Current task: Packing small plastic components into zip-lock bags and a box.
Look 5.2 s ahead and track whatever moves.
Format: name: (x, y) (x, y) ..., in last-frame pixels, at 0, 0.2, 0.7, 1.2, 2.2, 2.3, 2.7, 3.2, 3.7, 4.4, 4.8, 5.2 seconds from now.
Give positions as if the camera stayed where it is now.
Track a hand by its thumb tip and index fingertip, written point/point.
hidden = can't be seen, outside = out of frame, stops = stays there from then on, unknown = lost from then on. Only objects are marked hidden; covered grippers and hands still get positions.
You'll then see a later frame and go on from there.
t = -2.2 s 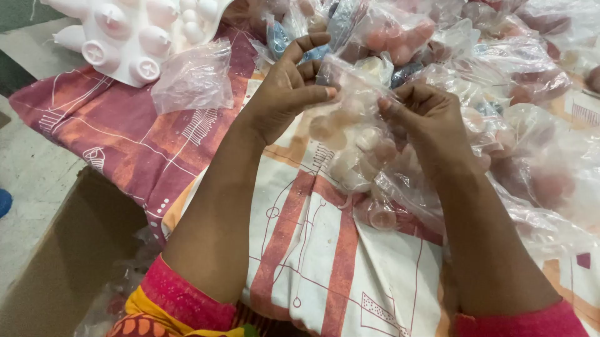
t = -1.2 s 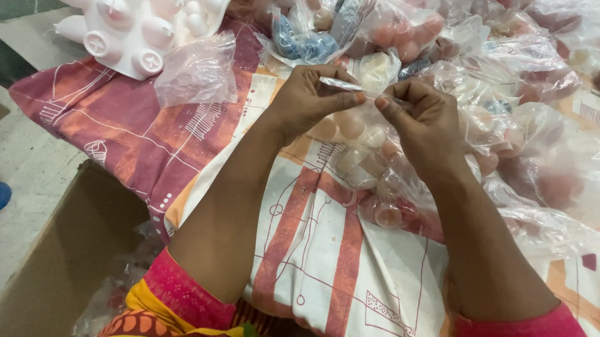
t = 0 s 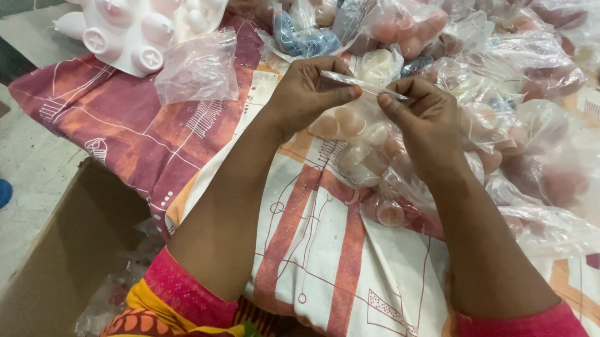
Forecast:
zip-lock bag of beige cups: (349, 114) (347, 106) (351, 107) (337, 117) (112, 166) (77, 187) (181, 209) (193, 209) hidden hidden hidden hidden
zip-lock bag of cream-white parts: (361, 164) (361, 164) (361, 164) (361, 164) (361, 164) (361, 164) (361, 164) (361, 164) (361, 164) (393, 164) (390, 164) (378, 145)
left hand: (358, 95)/(354, 84) (349, 81)/(347, 75) (329, 74)/(314, 60) (318, 91)/(316, 91) (81, 181)/(66, 141) (52, 206)/(40, 177) (176, 212)/(177, 209) (207, 223)/(202, 215) (126, 205)/(130, 205) (394, 172)/(378, 134) (387, 178)/(374, 154) (372, 166)/(377, 118)
right hand: (381, 100)/(382, 97) (380, 104)/(381, 101) (392, 93)/(404, 93) (344, 138)/(352, 96) (124, 186)/(141, 154) (90, 202)/(105, 177) (201, 207)/(206, 196) (191, 223)/(196, 217) (144, 210)/(146, 204) (426, 143)/(431, 133) (422, 140)/(424, 142) (415, 144)/(411, 134)

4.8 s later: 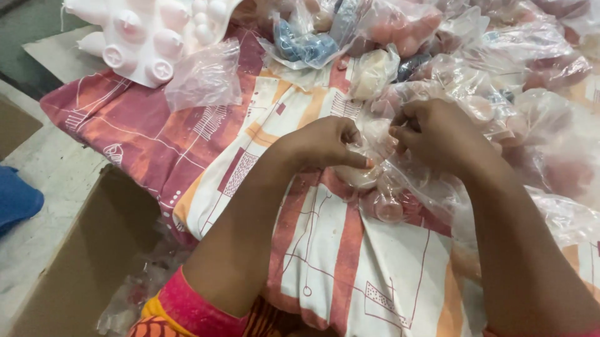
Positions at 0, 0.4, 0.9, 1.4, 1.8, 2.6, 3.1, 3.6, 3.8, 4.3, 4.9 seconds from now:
zip-lock bag of cream-white parts: (367, 154) (349, 135) (353, 134) (356, 133) (353, 129) (352, 131) stops
left hand: (365, 167)/(356, 147) (343, 155)/(349, 112) (350, 124)/(356, 126) (344, 102)/(346, 102) (346, 110)/(347, 101) (352, 114)/(351, 104) (361, 117)/(359, 111) (361, 120)/(363, 114) (357, 114)/(357, 110) (360, 113)/(357, 110) (362, 118)/(361, 114)
right hand: (395, 130)/(399, 132) (383, 132)/(382, 125) (385, 109)/(379, 121) (380, 110)/(383, 125) (380, 120)/(386, 120) (381, 118)/(384, 114) (375, 119)/(378, 110) (370, 121)/(374, 112) (375, 119)/(379, 109) (379, 117)/(383, 108) (370, 121)/(372, 113)

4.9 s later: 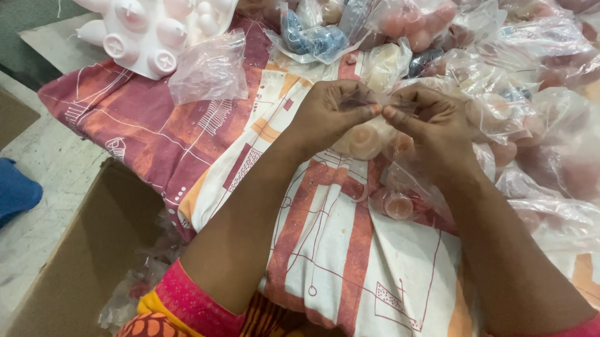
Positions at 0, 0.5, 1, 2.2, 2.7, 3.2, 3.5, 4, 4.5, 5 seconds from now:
zip-lock bag of cream-white parts: (366, 129) (368, 122) (367, 113) (346, 122) (369, 108) (373, 92) (340, 96) (90, 225) (195, 215) hidden
left hand: (377, 111)/(375, 108) (365, 98)/(365, 93) (349, 87)/(347, 94) (327, 91)/(320, 84) (363, 101)/(356, 73) (361, 106)/(361, 77) (335, 113)/(333, 84) (81, 237)/(98, 217) (198, 211)/(195, 204) (213, 229)/(209, 205)
right hand: (385, 115)/(387, 107) (394, 101)/(394, 101) (401, 98)/(415, 91) (360, 152)/(379, 120) (389, 106)/(388, 108) (375, 115)/(391, 85) (346, 134)/(357, 104) (90, 231)/(116, 173) (139, 214)/(158, 183) (135, 223)/(151, 190)

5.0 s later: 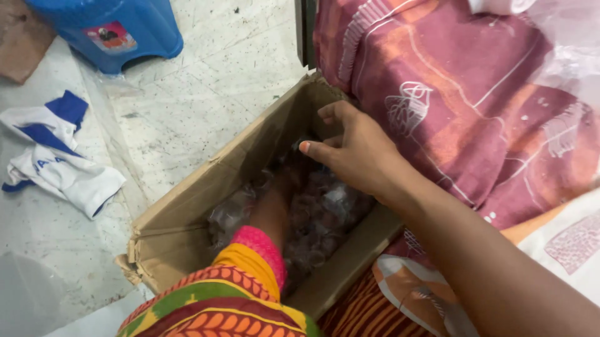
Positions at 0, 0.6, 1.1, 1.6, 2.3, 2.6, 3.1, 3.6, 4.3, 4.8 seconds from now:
left hand: (308, 174)/(316, 145) (586, 263)/(560, 239) outside outside outside outside outside outside outside outside
right hand: (303, 147)/(326, 111) outside/(599, 203) outside outside unknown

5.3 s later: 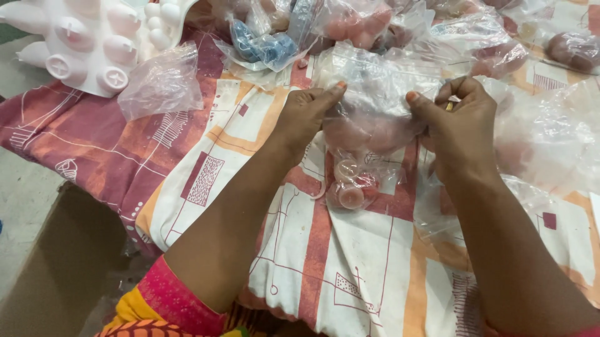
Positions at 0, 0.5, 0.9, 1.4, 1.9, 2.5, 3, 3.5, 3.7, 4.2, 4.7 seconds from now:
zip-lock bag of pink parts: (375, 105) (346, 117) (345, 115) (370, 109) (311, 114) (54, 279) (145, 285) hidden hidden hidden hidden
zip-lock bag of red and peach caps: (357, 184) (357, 184) (357, 184) (357, 184) (357, 184) hidden hidden hidden hidden (389, 197) (404, 189)
left hand: (340, 87)/(348, 109) (318, 73)/(326, 88) (320, 68)/(330, 91) (357, 110)/(343, 77) (288, 115)/(290, 105) (65, 287)/(59, 279) (173, 276)/(158, 276) (149, 273)/(142, 275) (122, 261)/(136, 234) (401, 129)/(405, 114) (421, 157)/(422, 149)
right hand: (418, 94)/(441, 96) (362, 148)/(369, 115) (367, 132)/(366, 115) (385, 115)/(401, 90) (338, 119)/(334, 102) (54, 285)/(86, 236) (107, 272)/(127, 240) (47, 311)/(58, 271) (92, 261)/(100, 222) (416, 204)/(411, 165) (448, 167)/(443, 162)

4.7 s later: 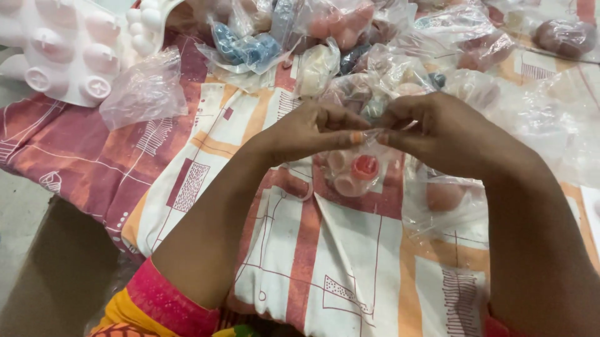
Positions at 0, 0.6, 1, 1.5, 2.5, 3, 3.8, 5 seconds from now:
zip-lock bag of red and peach caps: (356, 167) (350, 136) (354, 134) (354, 131) (347, 107) (345, 129) (338, 126) (329, 136)
left hand: (359, 133)/(365, 127) (343, 122)/(345, 110) (340, 110)/(341, 106) (334, 102)/(335, 101) (342, 125)/(345, 99) (333, 112)/(343, 105) (312, 107)/(321, 100) (317, 104)/(324, 98)
right hand: (385, 140)/(384, 137) (379, 125)/(375, 122) (385, 107)/(386, 105) (391, 106)/(400, 107) (351, 131)/(355, 122) (374, 111)/(365, 103) (334, 153)/(337, 96) (329, 145)/(327, 127)

